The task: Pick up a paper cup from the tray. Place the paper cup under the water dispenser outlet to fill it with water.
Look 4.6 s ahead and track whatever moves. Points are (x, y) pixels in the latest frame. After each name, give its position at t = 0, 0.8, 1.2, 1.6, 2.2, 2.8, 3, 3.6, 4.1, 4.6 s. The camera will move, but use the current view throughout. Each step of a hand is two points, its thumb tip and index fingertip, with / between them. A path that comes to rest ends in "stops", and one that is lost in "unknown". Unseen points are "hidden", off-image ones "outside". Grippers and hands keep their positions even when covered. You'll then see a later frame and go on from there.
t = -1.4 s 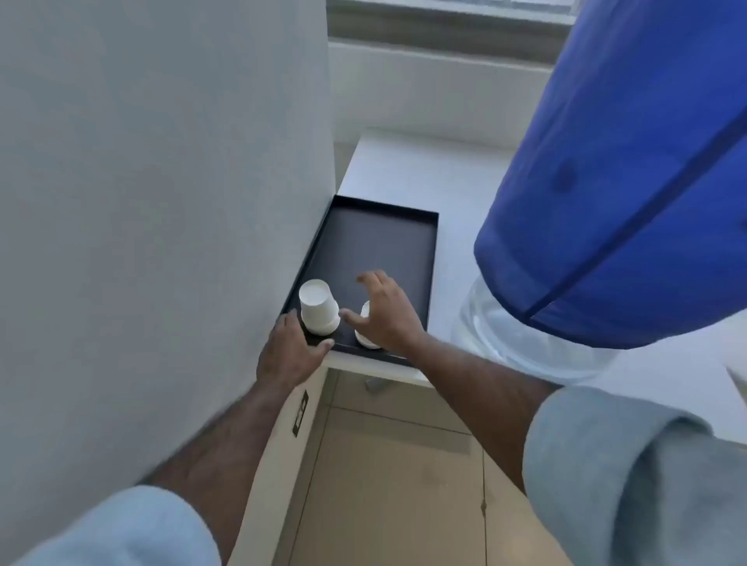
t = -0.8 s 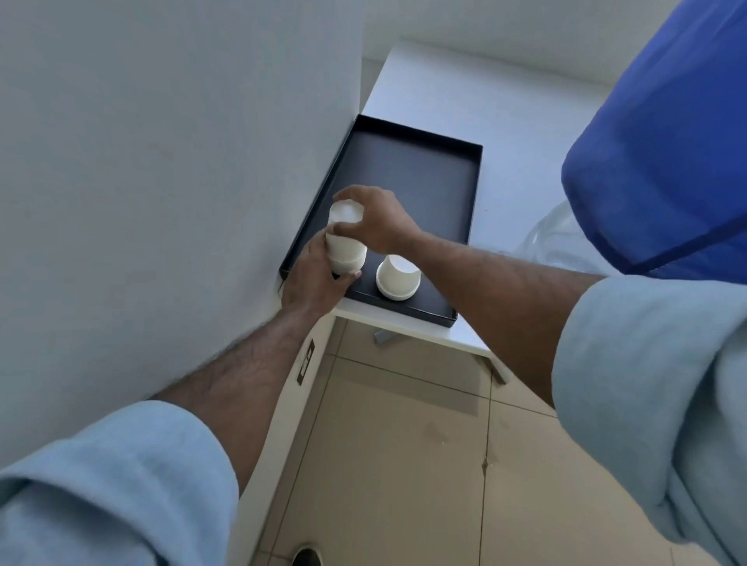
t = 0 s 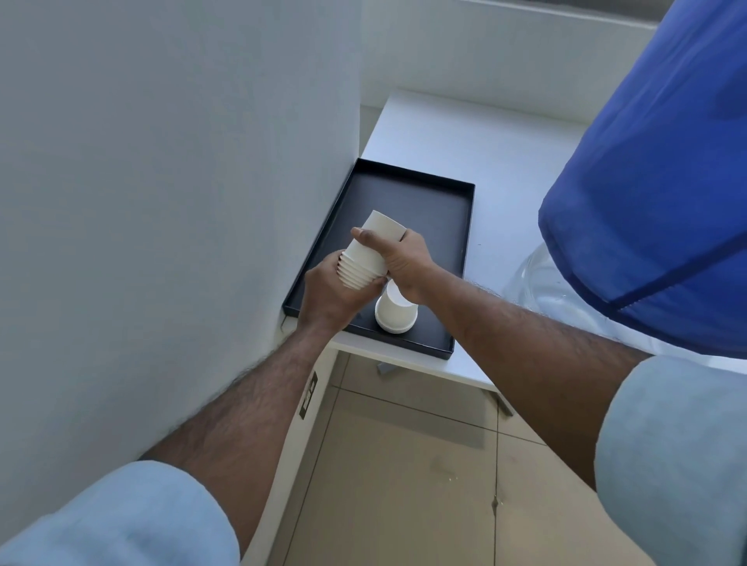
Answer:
white paper cup: (376, 237) (456, 251) (479, 367) (532, 421) (635, 511) (554, 484) (552, 463) (549, 443) stops
stack of white paper cups: (360, 267) (344, 269) (351, 287) (355, 292) (359, 297) stops
left hand: (386, 281)/(363, 268) (369, 296)/(336, 266) (371, 310)/(340, 281) (377, 317)/(338, 279) (430, 418)/(422, 403) (590, 475)/(596, 424) (586, 469)/(600, 431) (608, 425)/(589, 436) (605, 424)/(606, 428) (608, 427)/(604, 430)
right hand: (351, 236)/(364, 237) (474, 230)/(454, 237) (502, 360)/(471, 354) (562, 431)/(514, 408) (684, 551)/(598, 483) (559, 509)/(550, 472) (542, 483)/(552, 443) (530, 465)/(558, 431) (527, 457)/(556, 429) (529, 451)/(555, 425)

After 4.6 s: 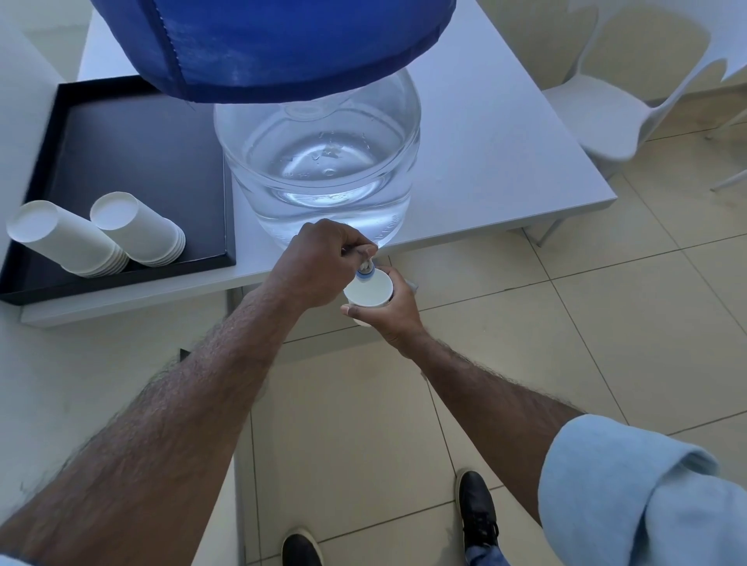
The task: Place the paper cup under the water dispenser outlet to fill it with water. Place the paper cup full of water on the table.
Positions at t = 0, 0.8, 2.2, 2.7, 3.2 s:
white paper cup: (369, 292) (366, 297) (372, 301) (382, 299) (460, 243)
left hand: (369, 246)/(374, 252) (369, 246)/(375, 251) (370, 273)/(379, 264) (340, 309)/(342, 273) (277, 310)/(274, 282)
right hand: (345, 310)/(367, 275) (345, 319)/(368, 283) (352, 323)/(373, 285) (365, 325)/(385, 286) (429, 265)/(461, 230)

